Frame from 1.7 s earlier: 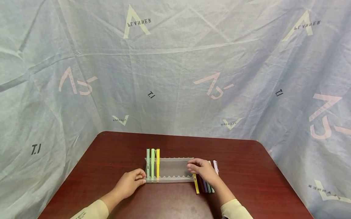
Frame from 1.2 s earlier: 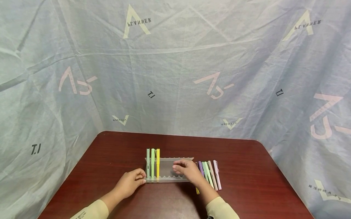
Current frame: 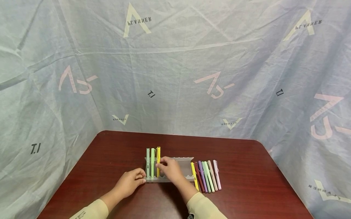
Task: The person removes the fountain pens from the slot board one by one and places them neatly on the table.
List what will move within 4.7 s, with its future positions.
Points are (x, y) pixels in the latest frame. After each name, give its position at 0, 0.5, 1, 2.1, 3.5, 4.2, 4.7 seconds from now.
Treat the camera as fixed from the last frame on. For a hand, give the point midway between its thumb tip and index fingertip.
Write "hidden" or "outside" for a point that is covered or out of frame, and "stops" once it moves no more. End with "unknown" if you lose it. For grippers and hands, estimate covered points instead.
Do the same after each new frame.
yellow fountain pen: (159, 162) (160, 164) (169, 165) (185, 165) (217, 165) (221, 175) (220, 175)
right hand: (159, 165) (161, 166) (169, 167) (185, 166) (218, 164) (222, 173) (221, 171)

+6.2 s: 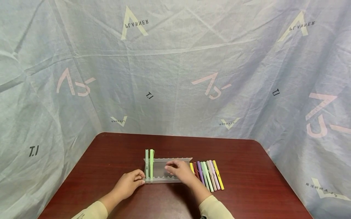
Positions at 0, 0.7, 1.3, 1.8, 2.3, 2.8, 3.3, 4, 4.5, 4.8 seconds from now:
light green fountain pen: (151, 164) (151, 164) (152, 161) (157, 164) (167, 164) (176, 164) (182, 164) (195, 164) (205, 165) (212, 165)
right hand: (167, 166) (152, 169) (153, 165) (158, 167) (168, 167) (177, 166) (183, 165) (196, 165) (205, 165) (213, 166)

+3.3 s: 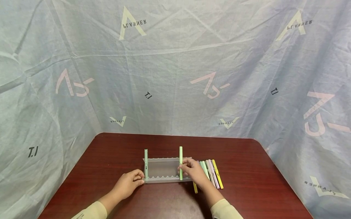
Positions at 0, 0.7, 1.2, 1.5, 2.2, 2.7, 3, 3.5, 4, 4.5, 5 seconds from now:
light green fountain pen: (181, 163) (194, 163) (204, 164) (211, 164) (222, 170) (221, 172) stops
right hand: (182, 165) (195, 165) (205, 165) (212, 165) (222, 170) (222, 173) (222, 173) (223, 173) (224, 166) (185, 162) (157, 166)

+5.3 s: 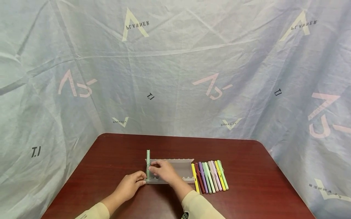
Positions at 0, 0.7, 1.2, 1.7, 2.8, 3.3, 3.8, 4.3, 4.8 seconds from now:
gray-green fountain pen: (148, 164) (148, 165) (150, 166) (157, 168) (171, 169) (178, 169) (186, 168) (195, 168) (202, 169)
right hand: (151, 167) (150, 169) (151, 166) (158, 169) (172, 169) (179, 169) (187, 169) (195, 168) (203, 169)

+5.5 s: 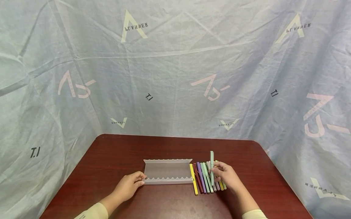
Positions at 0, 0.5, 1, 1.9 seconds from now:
gray-green fountain pen: (212, 168) (224, 169) (225, 174) (225, 174)
right hand: (214, 166) (225, 167) (227, 173) (226, 172)

